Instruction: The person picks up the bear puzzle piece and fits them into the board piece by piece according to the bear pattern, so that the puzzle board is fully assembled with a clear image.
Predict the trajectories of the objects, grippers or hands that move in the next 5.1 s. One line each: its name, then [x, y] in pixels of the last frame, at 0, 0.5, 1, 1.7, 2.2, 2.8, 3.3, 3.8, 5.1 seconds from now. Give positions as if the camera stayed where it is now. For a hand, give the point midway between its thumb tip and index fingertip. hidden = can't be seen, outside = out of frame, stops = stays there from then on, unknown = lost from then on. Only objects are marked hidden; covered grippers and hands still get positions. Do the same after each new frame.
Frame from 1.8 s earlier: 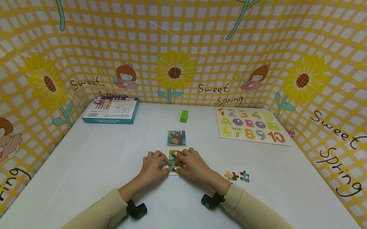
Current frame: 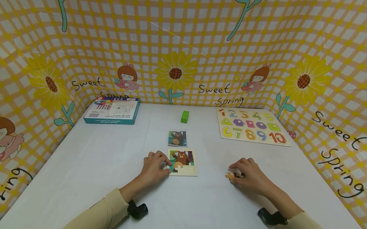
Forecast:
orange and brown puzzle piece: [231, 176] [233, 177] [232, 176] [211, 172] [188, 167] [181, 167] stops
left hand: [181, 167] [181, 167] [181, 167] [180, 167] [180, 167] [180, 167] [180, 167] [186, 167] [188, 168]
right hand: [239, 173] [244, 176] [244, 176] [224, 171] [203, 167] [195, 167] stops

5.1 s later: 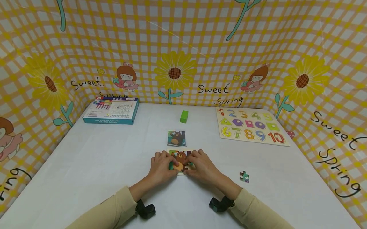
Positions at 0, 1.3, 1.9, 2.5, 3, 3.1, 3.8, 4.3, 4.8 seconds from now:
teal and dark brown puzzle piece: [245, 177] [245, 177] [245, 177] [245, 177] [245, 176] [244, 176] [220, 170] [198, 169] [190, 168]
right hand: [194, 168] [227, 165] [249, 173] [254, 177] [255, 178] [254, 178] [231, 171] [210, 170] [202, 168]

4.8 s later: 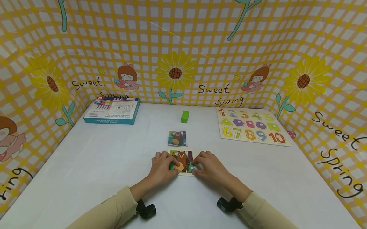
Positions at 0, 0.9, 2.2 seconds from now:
left hand: [188, 168] [196, 167] [196, 167]

